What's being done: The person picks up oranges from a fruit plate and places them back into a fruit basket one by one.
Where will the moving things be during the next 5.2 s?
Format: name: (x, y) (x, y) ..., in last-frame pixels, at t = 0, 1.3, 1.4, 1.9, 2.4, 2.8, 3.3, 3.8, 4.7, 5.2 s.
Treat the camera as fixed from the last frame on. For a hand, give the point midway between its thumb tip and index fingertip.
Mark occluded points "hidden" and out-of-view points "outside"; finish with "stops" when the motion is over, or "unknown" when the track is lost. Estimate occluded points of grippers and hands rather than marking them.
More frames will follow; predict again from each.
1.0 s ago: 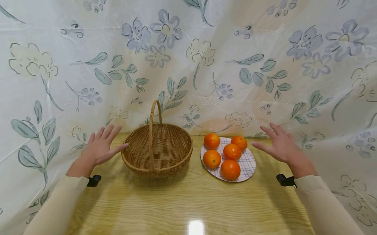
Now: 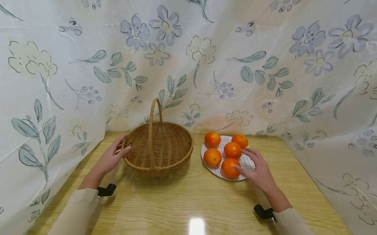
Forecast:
orange: (231, 168) (231, 167) (231, 168) (231, 168) (231, 166) (226, 159) (211, 149) (200, 139) (177, 124) (170, 121)
right hand: (240, 160) (232, 165) (233, 165) (231, 165) (232, 163) (227, 158) (213, 146) (201, 136) (178, 121) (170, 118)

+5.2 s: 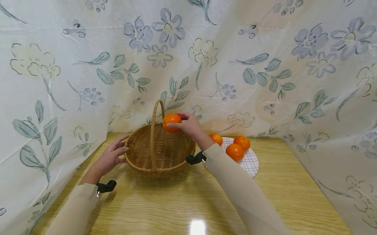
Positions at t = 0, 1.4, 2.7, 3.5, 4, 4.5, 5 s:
orange: (172, 123) (153, 137) (147, 151) (161, 158) stops
right hand: (172, 119) (155, 133) (150, 145) (156, 141) (179, 137) (207, 141) (218, 154)

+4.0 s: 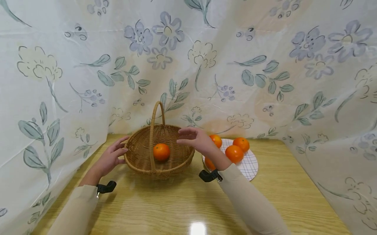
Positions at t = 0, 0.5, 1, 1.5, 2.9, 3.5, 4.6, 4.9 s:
orange: (213, 161) (213, 161) (213, 161) (214, 160) (212, 154) (206, 147) (181, 137) (175, 137)
right hand: (179, 137) (207, 141) (217, 154) (216, 158) (213, 152) (207, 145) (182, 134) (176, 134)

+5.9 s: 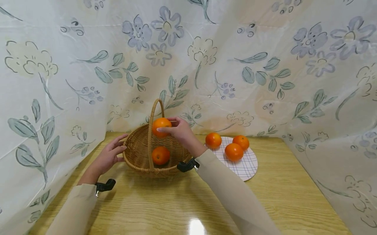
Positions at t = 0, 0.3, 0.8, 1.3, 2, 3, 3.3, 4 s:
orange: (162, 127) (159, 127) (156, 127) (155, 129) (153, 140) (159, 161) stops
right hand: (162, 125) (159, 124) (157, 125) (156, 128) (151, 136) (154, 138) (154, 136) (174, 130)

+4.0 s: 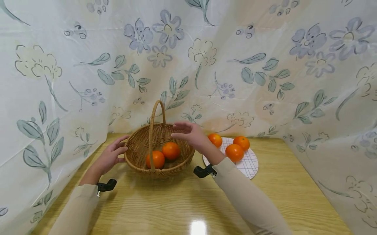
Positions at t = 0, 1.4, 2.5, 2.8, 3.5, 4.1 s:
orange: (234, 153) (236, 151) (234, 150) (233, 151) (225, 148) (209, 144)
right hand: (174, 130) (239, 147) (236, 149) (236, 149) (226, 146) (211, 143)

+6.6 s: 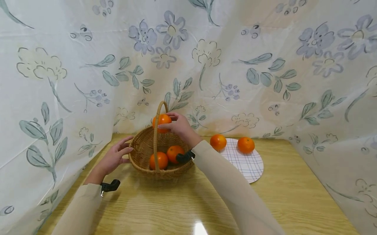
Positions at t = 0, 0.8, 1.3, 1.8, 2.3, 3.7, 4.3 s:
orange: (162, 123) (159, 134) (159, 139) (158, 147) (163, 146) stops
right hand: (162, 121) (160, 131) (160, 137) (160, 137) (167, 132) (251, 139) (250, 139)

